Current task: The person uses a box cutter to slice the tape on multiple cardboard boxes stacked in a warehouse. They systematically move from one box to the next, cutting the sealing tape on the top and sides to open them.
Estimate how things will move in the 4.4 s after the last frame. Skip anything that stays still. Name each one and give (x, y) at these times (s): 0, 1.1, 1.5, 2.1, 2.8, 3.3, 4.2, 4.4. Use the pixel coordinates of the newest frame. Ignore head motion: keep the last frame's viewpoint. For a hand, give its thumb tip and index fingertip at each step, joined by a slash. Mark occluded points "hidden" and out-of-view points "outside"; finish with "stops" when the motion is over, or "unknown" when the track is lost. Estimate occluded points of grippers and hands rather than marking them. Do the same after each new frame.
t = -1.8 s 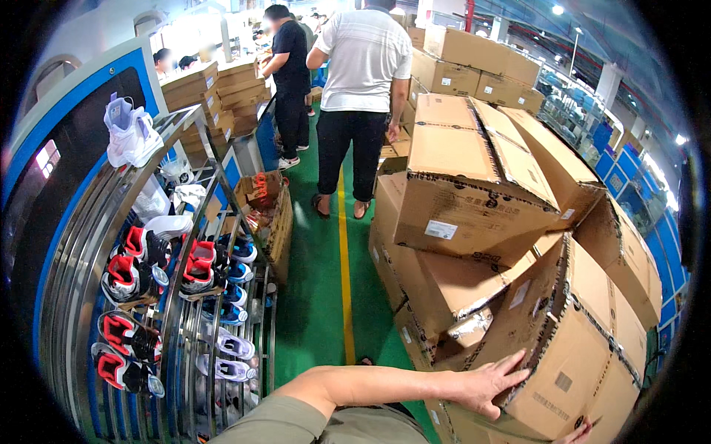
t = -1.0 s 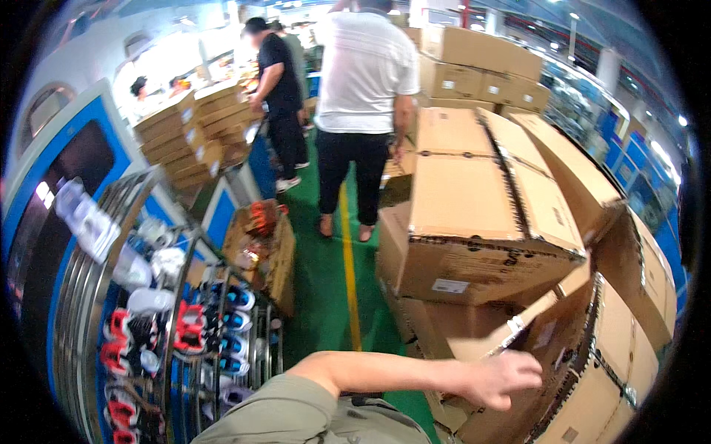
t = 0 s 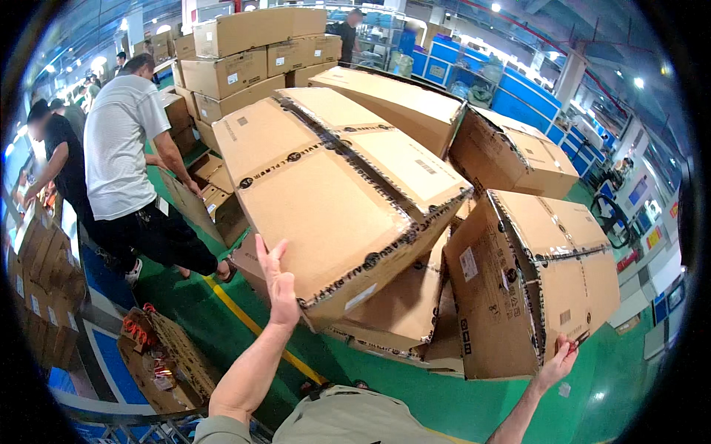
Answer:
large taped cardboard box: (339, 200) (398, 206) (344, 222) (292, 212) (291, 200) (288, 182) (287, 166) (281, 171)
left hand: (288, 272)/(282, 241) (322, 429)/(378, 371) unknown
right hand: (568, 343)/(567, 338) (506, 313)/(506, 305) (449, 218)/(447, 218) (454, 217)/(451, 215) (461, 223)/(458, 220) (460, 228)/(462, 217) (471, 207)/(469, 206) (472, 207)/(473, 209)

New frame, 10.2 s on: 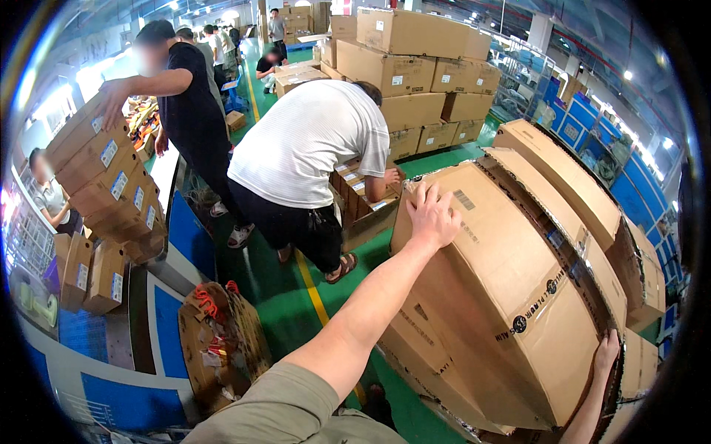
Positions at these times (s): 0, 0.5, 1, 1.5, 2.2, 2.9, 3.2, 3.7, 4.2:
large taped cardboard box: (511, 291) (510, 291) (508, 289) (511, 289) (520, 280) (527, 286) (518, 285) (511, 290) (511, 288)
left hand: (452, 212)/(448, 195) (453, 213)/(448, 195) (454, 213)/(448, 195) (454, 214)/(447, 195) (439, 209)/(437, 190) (433, 205)/(433, 187) (442, 209)/(441, 190) (447, 212)/(444, 192) (449, 212)/(445, 193)

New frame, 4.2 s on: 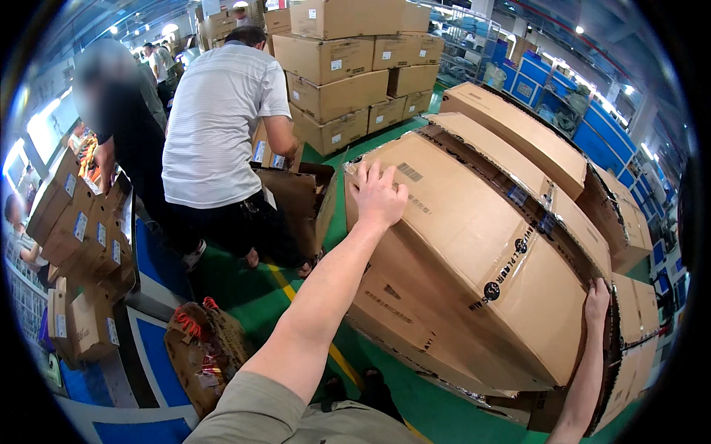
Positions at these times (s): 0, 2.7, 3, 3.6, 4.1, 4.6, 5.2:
large taped cardboard box: (480, 253) (463, 248) (466, 248) (470, 244) (475, 245) stops

